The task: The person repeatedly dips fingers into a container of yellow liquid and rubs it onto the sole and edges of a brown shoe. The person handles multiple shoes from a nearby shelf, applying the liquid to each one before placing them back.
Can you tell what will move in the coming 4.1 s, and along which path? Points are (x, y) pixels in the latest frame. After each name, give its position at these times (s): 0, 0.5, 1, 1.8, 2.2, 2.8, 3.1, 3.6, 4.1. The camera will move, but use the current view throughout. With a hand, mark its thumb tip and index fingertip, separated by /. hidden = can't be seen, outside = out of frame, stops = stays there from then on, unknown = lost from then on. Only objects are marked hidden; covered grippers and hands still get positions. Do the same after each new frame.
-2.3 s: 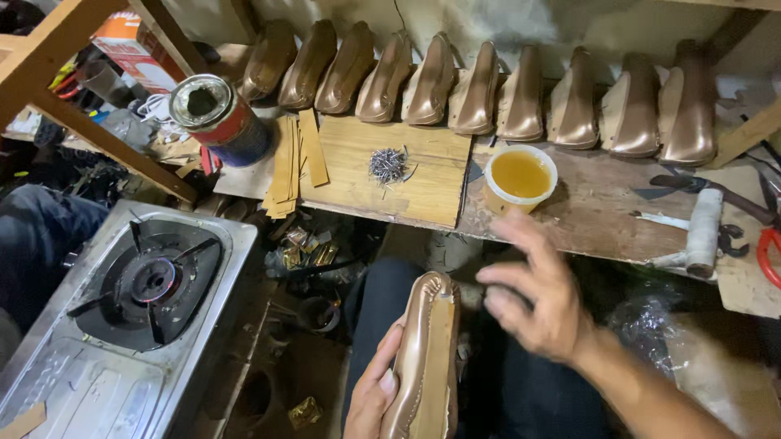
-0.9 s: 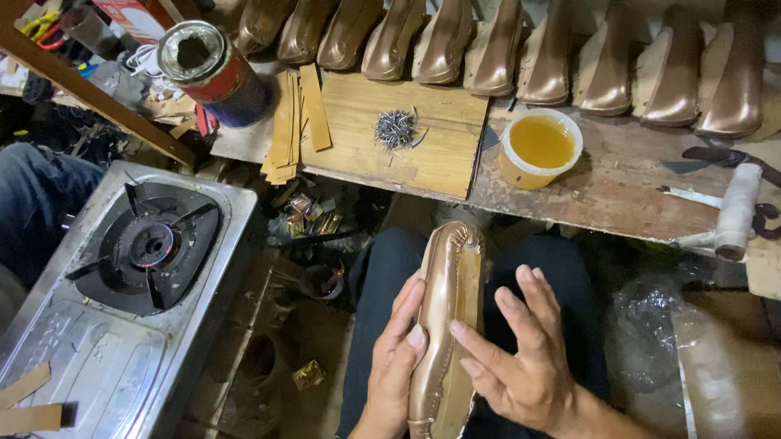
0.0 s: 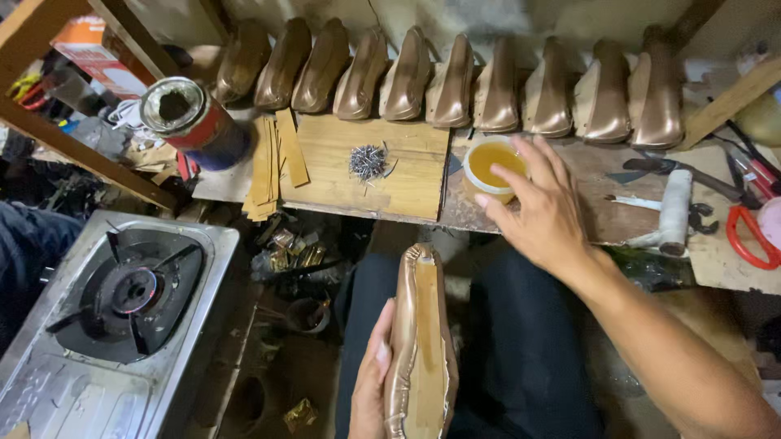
bronze shoe on a last: (421, 345) (401, 336) (414, 315) (422, 325) (419, 341) (421, 335) (430, 320) (431, 325) (437, 329)
left hand: (381, 338)/(394, 307) (365, 335)/(370, 287) (382, 312)/(386, 273) (391, 313)/(403, 281) (385, 323)/(403, 288) (387, 320)/(404, 283) (399, 308)/(412, 273) (401, 310)/(414, 281) (399, 311)/(422, 286)
right hand: (481, 204)/(494, 173) (448, 330)/(435, 317) (426, 390)/(407, 365) (421, 407)/(400, 383) (472, 233)/(477, 209) (473, 279)/(467, 271) (433, 407)/(414, 365) (435, 413)/(414, 382) (434, 407)/(410, 375)

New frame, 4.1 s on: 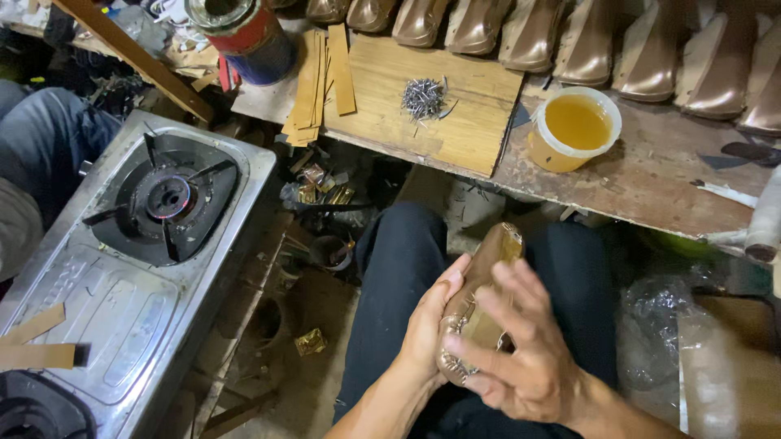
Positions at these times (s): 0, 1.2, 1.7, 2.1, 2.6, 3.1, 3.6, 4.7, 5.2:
bronze shoe on a last: (481, 302) (485, 300) (488, 297) (482, 283) (479, 282) (446, 269) (489, 332) (482, 286) (457, 298)
left hand: (446, 277)/(471, 256) (450, 270)/(482, 265) (454, 268)/(480, 253) (455, 265)/(465, 230) (453, 279)/(459, 230) (358, 267)/(391, 217) (413, 352)/(467, 299) (426, 314)/(462, 267) (396, 319)/(443, 271)
right hand: (478, 383)/(457, 346) (481, 386)/(462, 349) (495, 405)/(477, 366) (494, 393)/(475, 357) (504, 343)/(489, 310) (533, 341)/(526, 248) (556, 160)/(574, 123) (496, 318)/(474, 287) (558, 152)/(588, 110)

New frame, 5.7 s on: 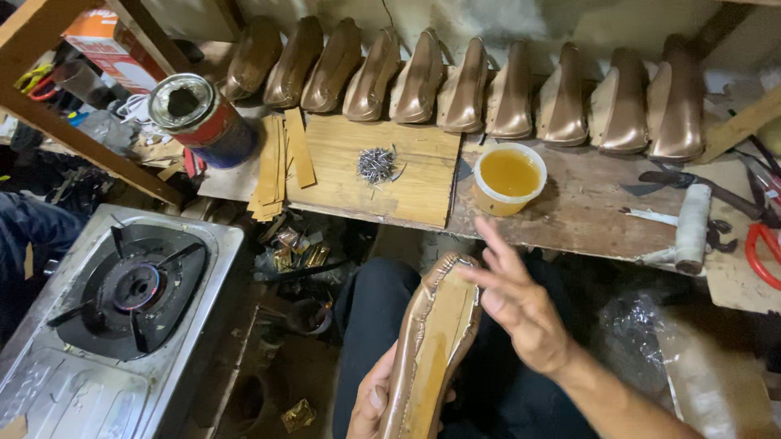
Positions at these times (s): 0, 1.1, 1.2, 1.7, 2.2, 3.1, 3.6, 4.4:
bronze shoe on a last: (433, 350) (410, 364) (420, 356) (413, 344) (418, 346) (315, 137) outside outside
left hand: (373, 379)/(420, 329) (347, 398)/(397, 341) (360, 392)/(404, 340) (365, 357)/(405, 321) (367, 368)/(406, 318) (237, 234)/(280, 190) outside outside
right hand: (492, 300)/(461, 280) (506, 225)/(507, 220) (505, 269)/(482, 259) outside/(398, 429) (468, 364)/(446, 312) (473, 334)/(454, 309) (469, 302)/(465, 279) (459, 270)/(442, 261)

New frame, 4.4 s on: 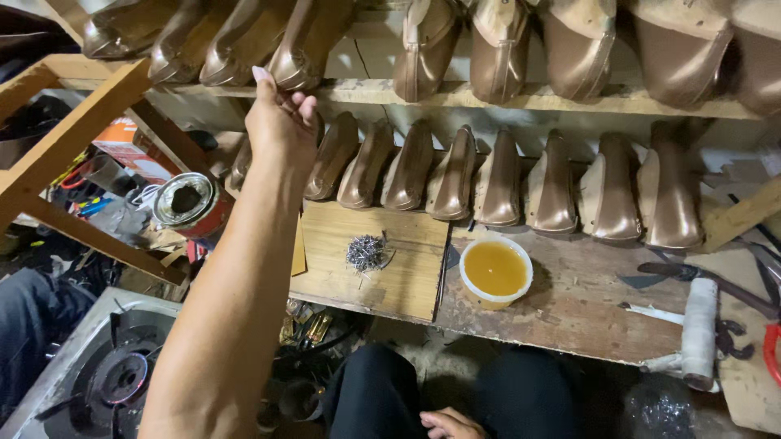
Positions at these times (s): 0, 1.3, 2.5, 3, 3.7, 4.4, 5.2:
bronze shoe on a last: (311, 39) (268, 7) hidden hidden hidden hidden hidden
bronze shoe on a last: (426, 46) (377, 111) outside outside outside (419, 435) outside
tan cardboard strip: (299, 250) (299, 250) (299, 250) (299, 250) (299, 250) (299, 250) outside
left hand: (245, 38)/(287, 53) (318, 223)/(351, 169) outside outside (335, 435)/(380, 436) (317, 429)/(358, 434) outside
right hand: (424, 420)/(409, 403) outside/(404, 425) outside outside (199, 367)/(189, 338) (191, 318)/(167, 290) outside/(313, 420)

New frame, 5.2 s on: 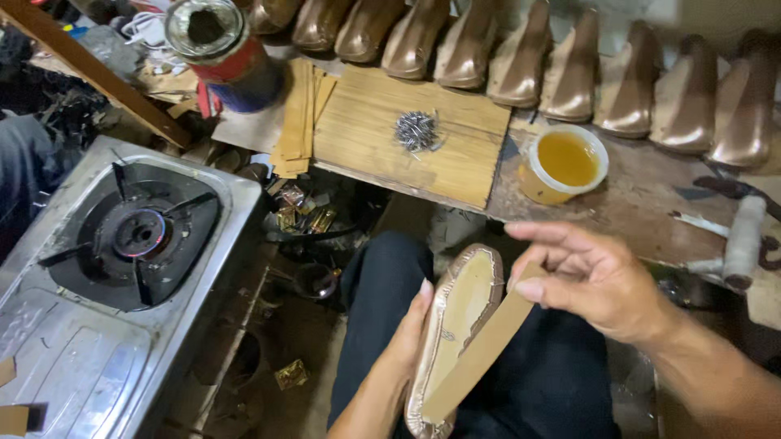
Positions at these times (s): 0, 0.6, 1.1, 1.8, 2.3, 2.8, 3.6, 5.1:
bronze shoe on a last: (453, 339) (487, 387) (484, 372) (484, 368) (485, 370) (489, 364) (489, 367) (498, 367)
tan cardboard strip: (483, 344) (466, 370) (467, 365) (473, 367) (472, 366) (474, 367) (475, 360) (456, 353)
left hand: (426, 284)/(472, 282) (469, 320)/(503, 328) (466, 314)/(498, 311) (466, 309)/(497, 314) (466, 311)/(498, 321) (468, 307)/(499, 314) (465, 309)/(497, 310) (465, 313)/(499, 299)
right hand: (526, 289)/(504, 233) (535, 335)/(520, 287) (528, 331)/(521, 289) (521, 323)/(515, 287) (521, 324)/(517, 292) (507, 342)/(519, 300) (486, 384)/(502, 309) (597, 221)/(615, 217)

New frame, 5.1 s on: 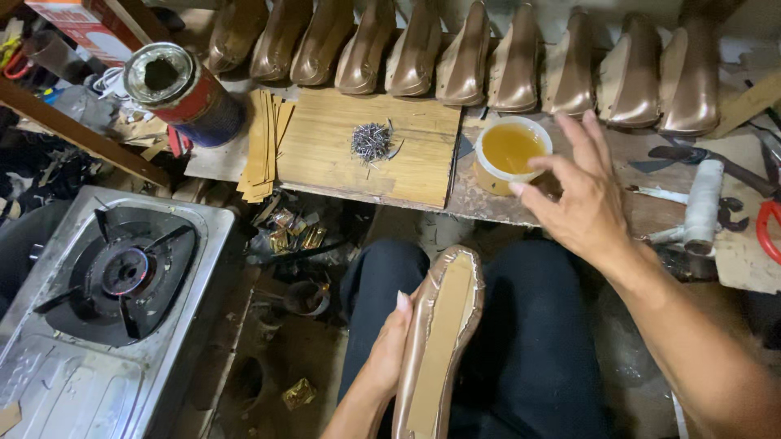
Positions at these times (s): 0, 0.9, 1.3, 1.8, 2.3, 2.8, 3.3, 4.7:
bronze shoe on a last: (439, 344) (457, 361) (458, 364) (448, 352) (438, 347) (455, 350) (462, 366) (437, 350)
tan cardboard strip: (441, 345) (466, 364) (471, 372) (457, 351) (446, 349) (466, 356) (478, 374) (446, 353)
left hand: (400, 296)/(440, 281) (432, 304)/(465, 280) (440, 321)/(464, 282) (412, 308)/(433, 270) (394, 303)/(436, 281) (425, 304)/(462, 290) (438, 330)/(474, 294) (402, 291)/(445, 307)
right hand: (515, 194)/(533, 187) (469, 379)/(451, 356) (488, 336)/(475, 308) (492, 301)/(485, 277) (513, 185)/(526, 174) (479, 329)/(466, 285) (504, 333)/(486, 302) (483, 311)/(470, 284)

